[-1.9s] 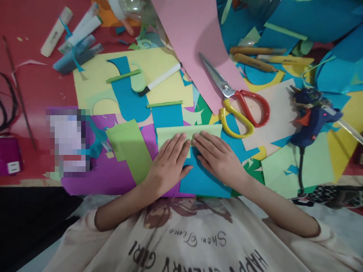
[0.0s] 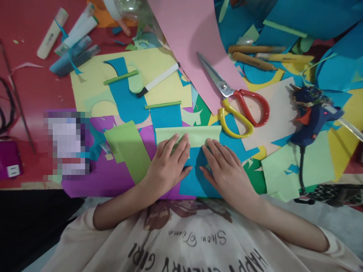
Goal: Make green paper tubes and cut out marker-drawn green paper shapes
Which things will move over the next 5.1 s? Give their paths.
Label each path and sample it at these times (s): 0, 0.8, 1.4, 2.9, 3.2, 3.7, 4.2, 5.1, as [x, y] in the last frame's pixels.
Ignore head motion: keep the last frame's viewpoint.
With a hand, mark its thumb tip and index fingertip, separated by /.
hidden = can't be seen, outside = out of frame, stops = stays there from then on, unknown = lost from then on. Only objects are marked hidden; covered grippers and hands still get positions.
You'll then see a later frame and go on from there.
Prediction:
light green paper sheet: [189, 137] [189, 134] [188, 134] [186, 139] [188, 138] [187, 139] [189, 139] [189, 96]
left hand: [190, 164]/[189, 143] [182, 144]/[189, 136] [180, 142]/[186, 139] [163, 150]/[167, 134] [161, 150]/[168, 134] [161, 150]/[166, 134] [175, 145]/[176, 129] [170, 103]/[180, 109]
right hand: [202, 164]/[201, 147] [198, 144]/[191, 134] [197, 142]/[187, 128] [213, 141]/[213, 126] [218, 139]/[217, 126] [216, 140]/[215, 125] [210, 138]/[211, 129] [205, 135]/[198, 120]

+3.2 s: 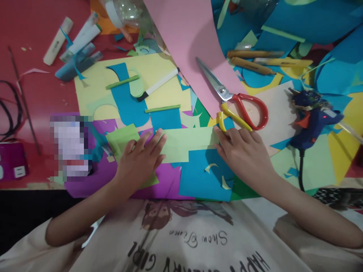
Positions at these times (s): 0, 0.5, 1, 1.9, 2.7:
light green paper sheet: [187, 141] [187, 142] [188, 141] [188, 100] [178, 83]
left hand: [161, 153]/[168, 137] [161, 153]/[166, 137] [174, 148]/[176, 132] [170, 107]/[179, 113] [170, 109]/[175, 96]
right hand: [217, 142]/[216, 129] [215, 143]/[215, 128] [209, 141]/[210, 132] [204, 138]/[197, 124] [226, 120]/[238, 94]

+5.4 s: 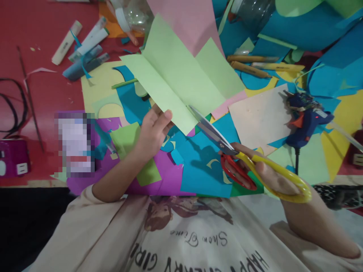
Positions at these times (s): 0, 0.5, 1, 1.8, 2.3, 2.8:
light green paper sheet: [181, 76] [182, 75] [178, 77] [190, 91] [191, 93] [187, 95]
scissors with red and yellow handles: hidden [233, 152] [234, 153] [239, 159] [229, 157] [227, 157]
left hand: [173, 111]/[180, 97] [173, 112]/[180, 100] [174, 112]/[179, 104] [180, 119]/[174, 114] [184, 125]/[175, 121] [183, 124]/[173, 120]

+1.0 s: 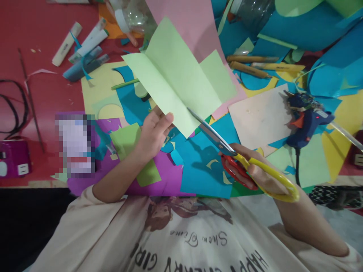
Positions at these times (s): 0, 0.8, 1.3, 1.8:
light green paper sheet: [177, 78] [190, 91] [190, 94] [186, 95]
scissors with red and yellow handles: [234, 154] [239, 160] [228, 158] [227, 158]
left hand: [173, 113]/[178, 104] [179, 119]/[173, 114] [183, 126]/[175, 122] [182, 125]/[173, 121]
right hand: [248, 169]/[225, 162] [253, 177]/[227, 161] [248, 172]/[213, 162] [242, 175]/[216, 163]

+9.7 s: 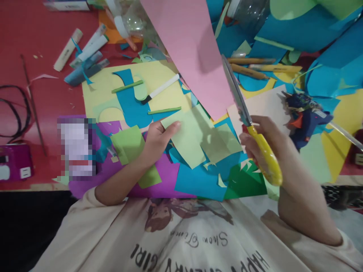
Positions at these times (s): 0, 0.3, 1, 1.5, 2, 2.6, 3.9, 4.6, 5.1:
light green paper strip: [185, 141] [186, 141] [192, 137] [200, 125] [195, 130] [188, 126] [177, 117] [183, 130] [186, 132]
scissors with red and yellow handles: [248, 127] [235, 110] stops
plastic bottle wrapped in blue paper: hidden hidden hidden hidden outside outside hidden [240, 139] [241, 139]
left hand: [181, 121]/[181, 128] [182, 122]/[181, 128] [184, 107]/[173, 118] [192, 137]/[197, 113] [188, 135]/[198, 128] [184, 130]/[190, 111] [178, 121]/[175, 95] [186, 134]/[186, 102] [186, 129]/[188, 113]
right hand: [237, 135]/[240, 128] [236, 123]/[237, 110] [182, 132]/[201, 136] [208, 111]/[204, 125] [208, 113]/[212, 115] [214, 102]/[208, 111] unknown

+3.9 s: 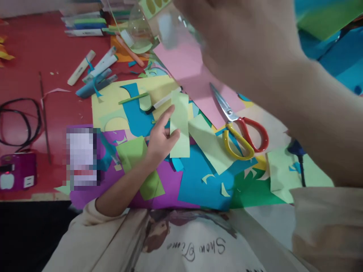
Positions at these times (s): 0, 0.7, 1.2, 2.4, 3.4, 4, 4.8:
light green paper strip: [180, 125] [187, 138] [190, 140] [186, 151] [180, 148] [180, 152] [175, 150]
plastic bottle wrapped in blue paper: hidden [242, 146] [243, 146] [237, 151] [231, 144] stops
left hand: [181, 129]/[178, 106] [189, 142]/[188, 112] [190, 137]/[191, 122] [192, 159]/[188, 138] [197, 159]/[192, 132] [196, 158]/[190, 129] [191, 156]/[195, 134]

